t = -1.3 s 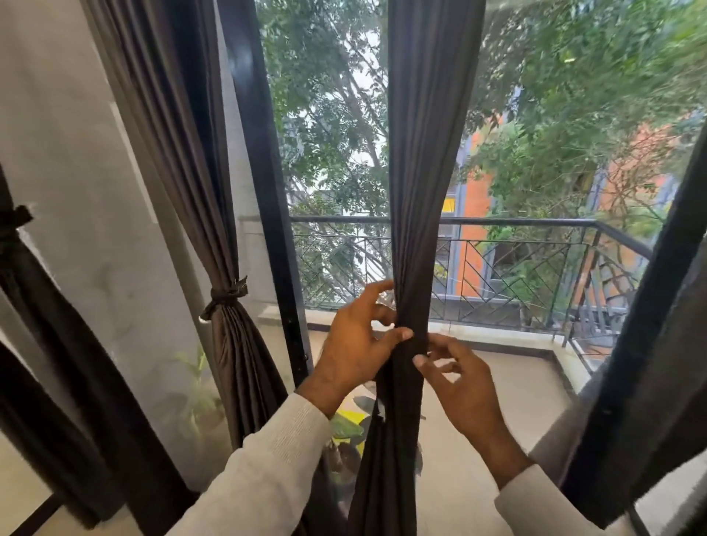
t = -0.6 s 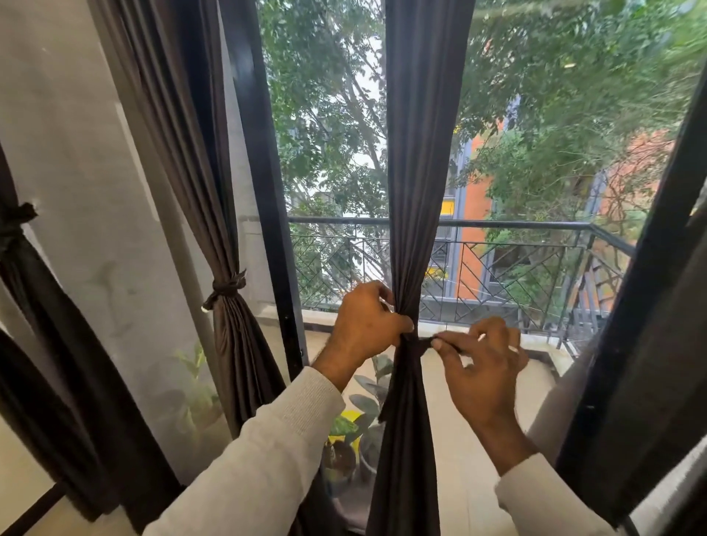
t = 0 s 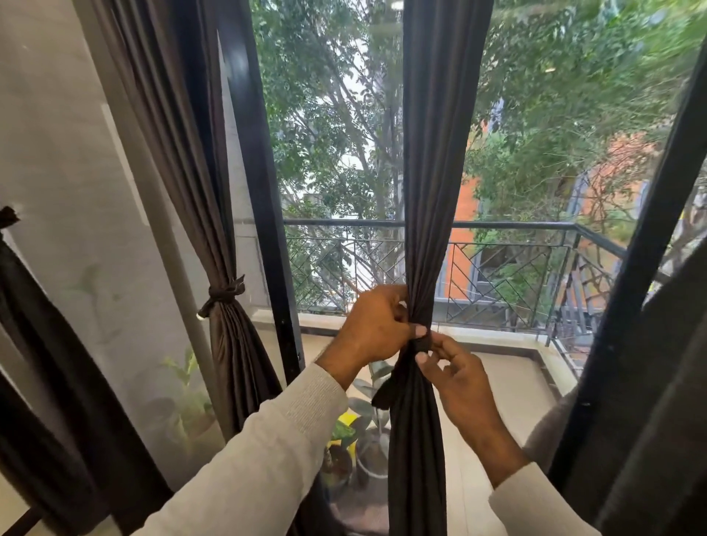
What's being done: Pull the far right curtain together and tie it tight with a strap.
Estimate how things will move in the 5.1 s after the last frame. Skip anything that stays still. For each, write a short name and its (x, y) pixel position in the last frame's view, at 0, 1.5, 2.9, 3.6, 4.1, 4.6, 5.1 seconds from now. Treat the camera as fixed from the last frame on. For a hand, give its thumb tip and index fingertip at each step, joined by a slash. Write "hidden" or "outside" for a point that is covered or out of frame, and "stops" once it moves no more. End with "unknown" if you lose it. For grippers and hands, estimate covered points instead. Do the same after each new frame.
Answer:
dark brown curtain: (429, 238) (452, 248) (441, 241) (461, 239) stops
brown fabric tie strap: (411, 354) (441, 352) (455, 317) (461, 326) (469, 338) (466, 344) (474, 334)
left hand: (420, 331)/(422, 308) (411, 356)/(425, 343) (444, 314)/(444, 315) (450, 343)/(447, 304) (453, 340)/(458, 328) (453, 371)/(451, 353) (450, 328)/(458, 318)
right hand: (418, 353)/(417, 334) (446, 355)/(452, 349) (462, 335)/(470, 325) (468, 318)/(475, 331) (478, 324)/(473, 335) (469, 329)/(475, 342) (477, 318)/(487, 326)

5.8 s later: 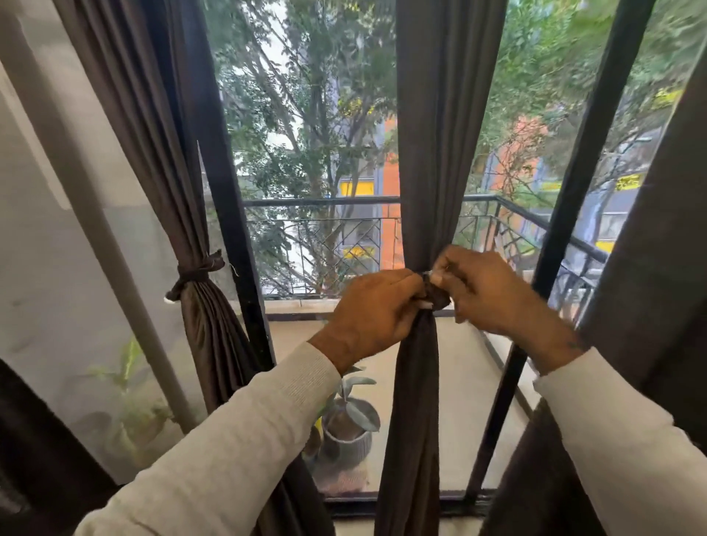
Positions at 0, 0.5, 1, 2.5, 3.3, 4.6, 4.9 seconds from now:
dark brown curtain: (431, 204) (446, 203) (444, 209) (424, 204) outside stops
brown fabric tie strap: (434, 290) (414, 297) (414, 306) (392, 296) (431, 263) hidden hidden
dark brown curtain: (657, 276) (657, 276) (657, 276) (657, 276) (657, 276) outside outside
left hand: (421, 299)/(415, 296) (412, 307)/(404, 305) (405, 317)/(399, 314) (376, 309)/(381, 308) (603, 252)/(570, 257) outside outside
right hand: (436, 273)/(441, 282) (435, 305)/(430, 297) (447, 292)/(439, 291) (426, 271)/(429, 270) (644, 239)/(660, 246) outside outside

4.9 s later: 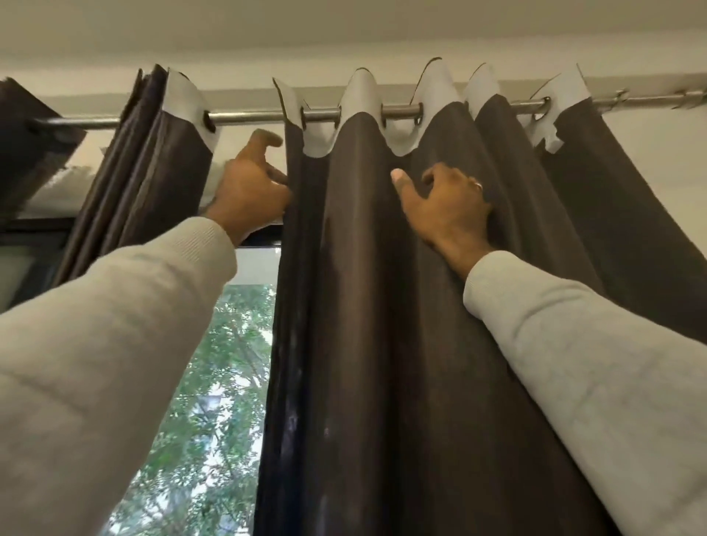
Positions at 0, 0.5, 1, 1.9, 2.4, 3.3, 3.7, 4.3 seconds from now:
dark brown curtain: (425, 320) (398, 320) (394, 302) (402, 296) (340, 286) (336, 292) (292, 287) (291, 284)
left hand: (290, 201)/(285, 152) (292, 187)/(300, 187) (297, 189)/(298, 177) (298, 185)/(294, 133) (286, 181)/(267, 140) (275, 170)/(276, 163) (237, 209)/(238, 208) (250, 197)/(240, 169)
right hand: (397, 171)/(425, 182) (313, 237)/(302, 220) (375, 231)/(382, 213) (408, 205)/(448, 207) (326, 192)/(315, 193) (317, 166)/(316, 150) (301, 215)/(311, 216) (327, 181)/(319, 201)

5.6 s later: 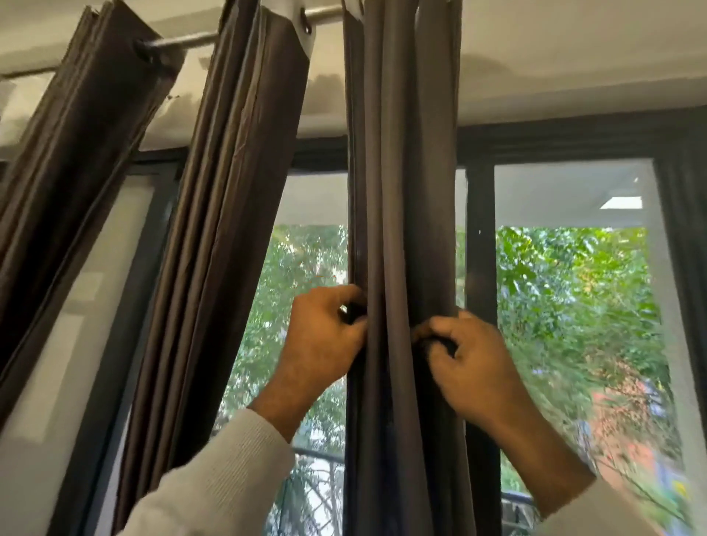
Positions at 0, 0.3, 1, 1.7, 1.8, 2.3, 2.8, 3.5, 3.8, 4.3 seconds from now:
dark brown curtain: (403, 298) (388, 349) (346, 467) outside outside outside outside outside outside outside
left hand: (374, 312)/(380, 302) (343, 395)/(351, 377) (322, 480)/(336, 480) outside outside outside outside outside outside outside
right hand: (432, 345)/(405, 338) (411, 398)/(398, 429) outside/(343, 506) outside outside outside outside outside outside outside

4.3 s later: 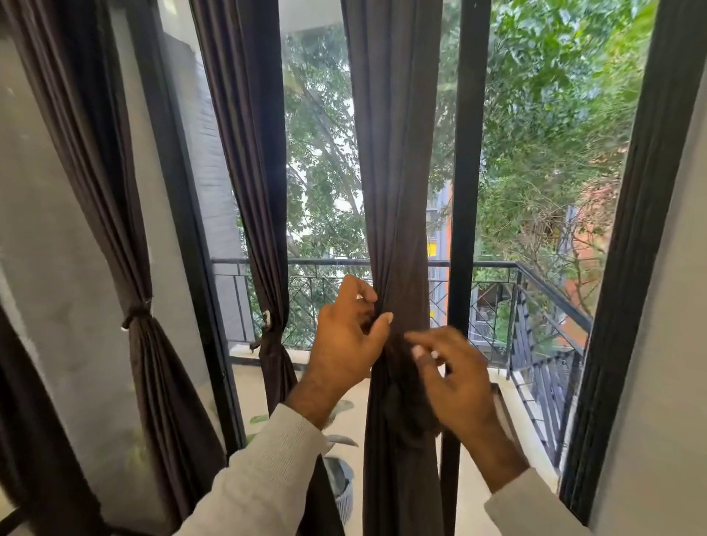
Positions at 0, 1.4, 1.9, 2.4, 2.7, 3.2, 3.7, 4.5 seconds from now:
left hand: (384, 313)/(370, 302) (393, 314)/(388, 316) (389, 314)/(380, 316) (399, 308)/(389, 313) (400, 318)/(391, 312) (380, 310)/(370, 310) (406, 316)/(393, 314) (400, 304)/(385, 325)
right hand: (421, 344)/(409, 334) (402, 380)/(400, 348) (424, 331)/(435, 311) (412, 370)/(399, 341) (437, 339)/(423, 320) (427, 342)/(422, 335) (418, 360)/(397, 336) (413, 366)/(397, 342)

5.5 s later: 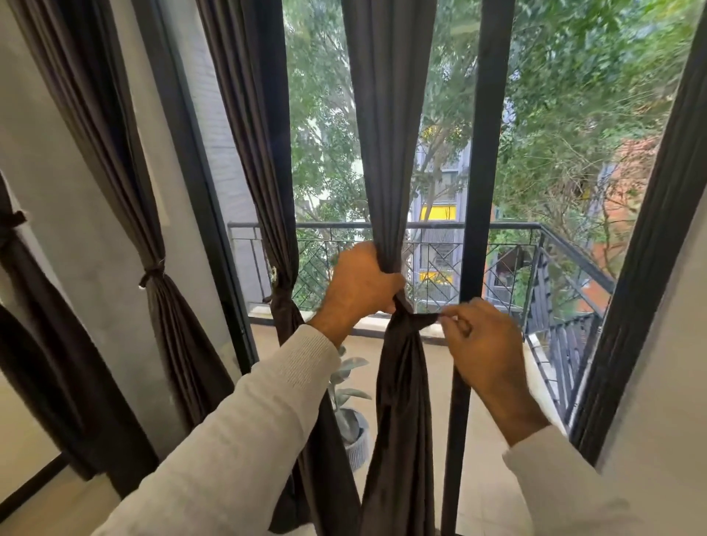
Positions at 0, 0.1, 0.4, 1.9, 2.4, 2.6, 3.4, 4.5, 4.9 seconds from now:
dark brown curtain: (388, 227) (400, 225) (399, 225) (414, 244) (414, 249) (426, 249) (432, 242) (456, 237) (443, 239)
brown fabric tie strap: (422, 320) (428, 310) (410, 305) (391, 326) (398, 326) (408, 362) (445, 332) (467, 308) (449, 319)
left hand: (394, 280)/(388, 270) (404, 285)/(398, 273) (409, 283)/(403, 273) (411, 328)/(399, 332) (417, 323)/(402, 326) (422, 328)/(412, 326) (423, 324)/(440, 315) (452, 327)/(460, 279) (438, 314)/(448, 301)
right hand: (445, 318)/(443, 315) (442, 306)/(437, 300) (416, 318)/(407, 303) (437, 353)/(433, 337) (423, 386)/(414, 375) (437, 375)/(419, 364) (452, 341)/(448, 334) (467, 304)/(471, 308) (455, 309)/(460, 311)

